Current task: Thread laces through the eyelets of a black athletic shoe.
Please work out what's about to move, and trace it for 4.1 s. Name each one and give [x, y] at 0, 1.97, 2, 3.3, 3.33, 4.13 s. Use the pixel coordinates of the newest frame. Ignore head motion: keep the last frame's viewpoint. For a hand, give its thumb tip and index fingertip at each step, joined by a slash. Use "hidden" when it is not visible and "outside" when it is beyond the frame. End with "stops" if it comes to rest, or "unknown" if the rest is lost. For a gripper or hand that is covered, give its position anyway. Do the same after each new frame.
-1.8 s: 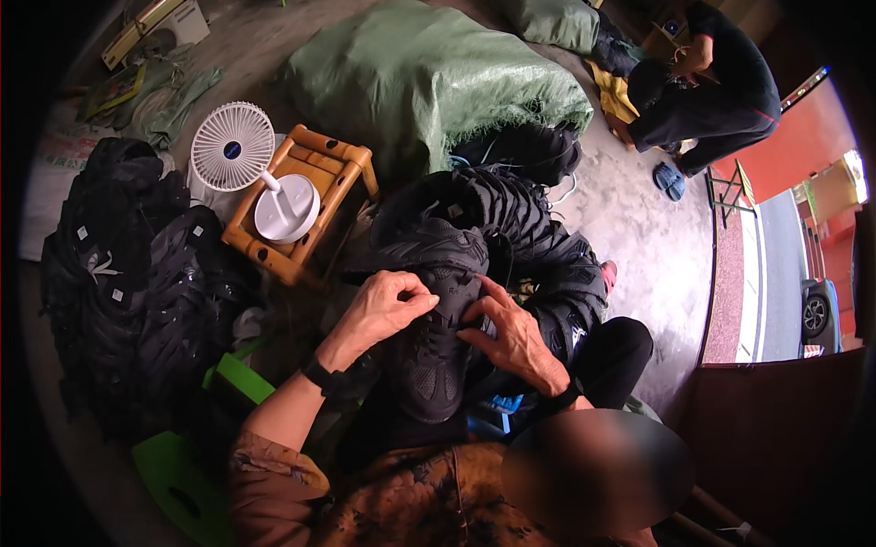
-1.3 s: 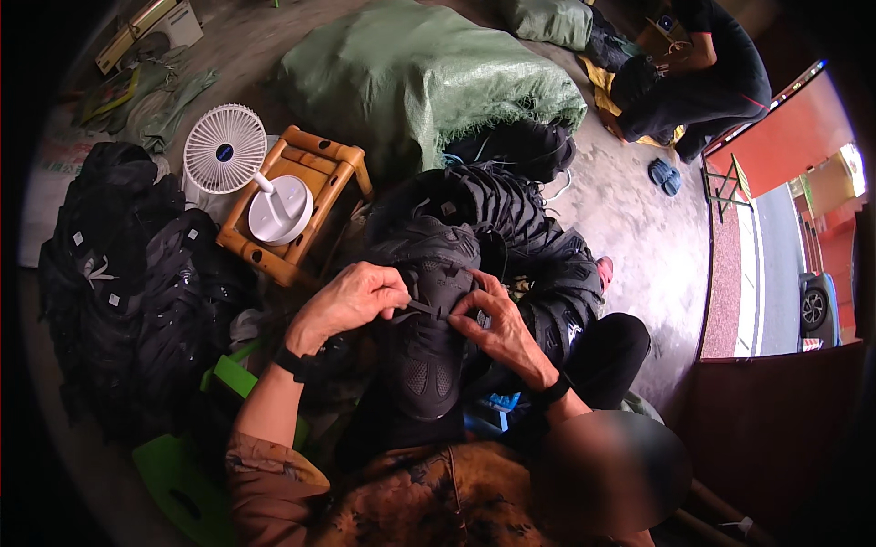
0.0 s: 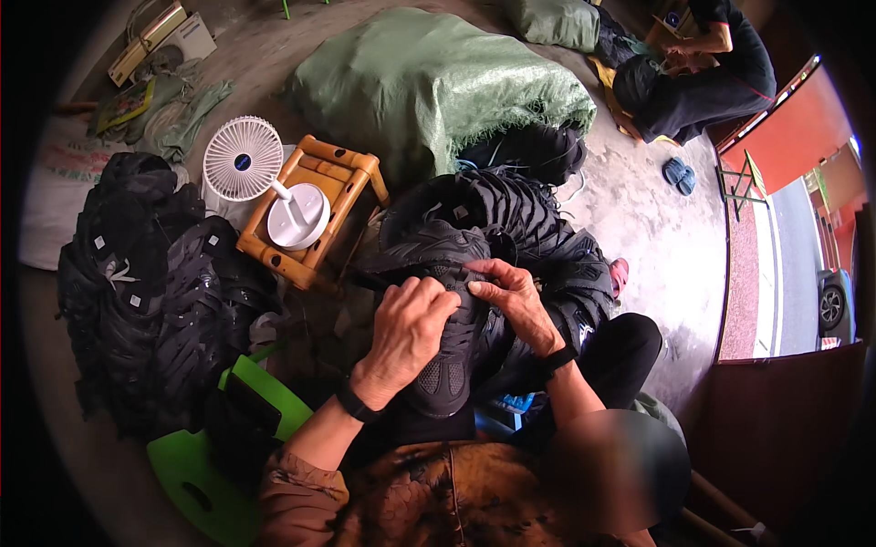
black shoelace: [457, 312] [485, 313] [491, 315] [460, 318] stops
left hand: [444, 308]/[450, 303] [416, 321]/[408, 283] [417, 322]/[409, 284] [185, 248]/[188, 234] [164, 254]/[167, 240] [423, 305]/[420, 301]
right hand: [470, 287]/[465, 270] [711, 333]/[707, 347] [734, 342]/[728, 356] [721, 368]/[720, 360] [723, 368]/[721, 359] [495, 322]/[497, 326]

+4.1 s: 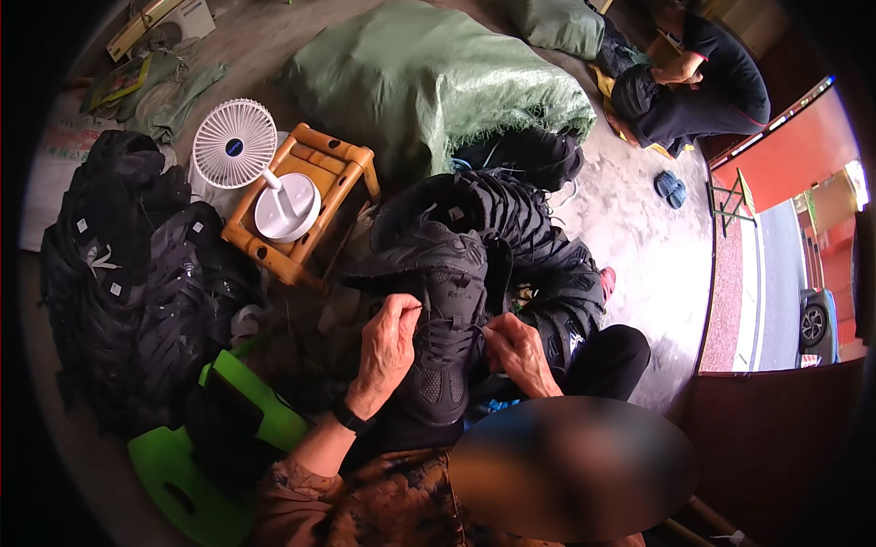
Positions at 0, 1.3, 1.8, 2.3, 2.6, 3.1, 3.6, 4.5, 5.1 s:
black shoelace: [449, 330] [465, 331] [462, 321] [466, 318] [481, 310] [502, 302] [503, 308] [452, 312] [496, 310]
left hand: [416, 311]/[413, 306] [424, 329]/[426, 327] [421, 333]/[414, 331] [425, 323]/[429, 324] [433, 323]/[446, 321] [485, 341]/[475, 330] [460, 340]/[471, 293] [455, 304]/[449, 316] [434, 325]/[434, 318]
right hand: [487, 330]/[488, 333] [485, 328]/[490, 332] [495, 331]/[486, 312] [486, 326]/[491, 325] [503, 282]/[491, 298] [533, 239]/[531, 244] [756, 235]/[746, 230] [470, 322]/[463, 315] [697, 241]/[689, 238]

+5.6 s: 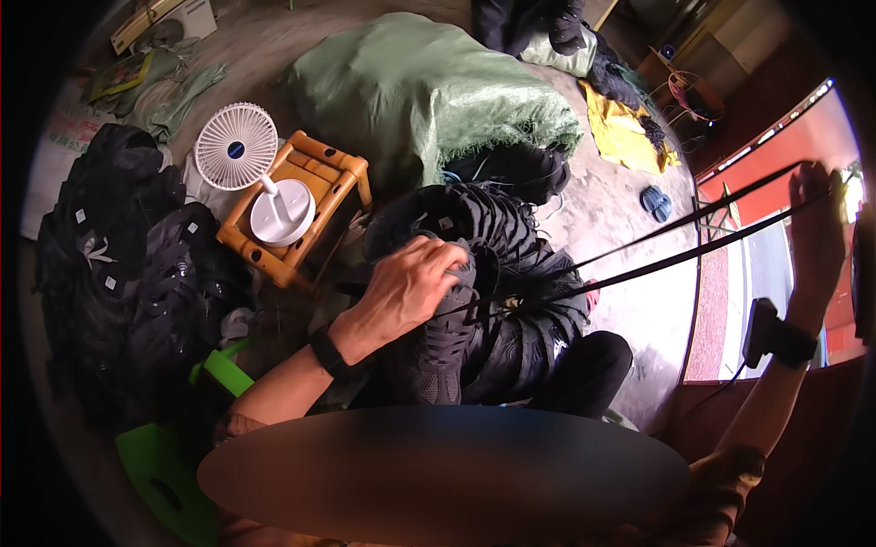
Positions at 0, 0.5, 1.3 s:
black shoelace: [506, 301] [460, 319] [439, 321]
left hand: [448, 287]/[462, 267] [270, 201]/[280, 189] [249, 298]/[244, 281]
right hand: [830, 209]/[824, 172] [717, 304]/[718, 292] [475, 330]/[473, 334]

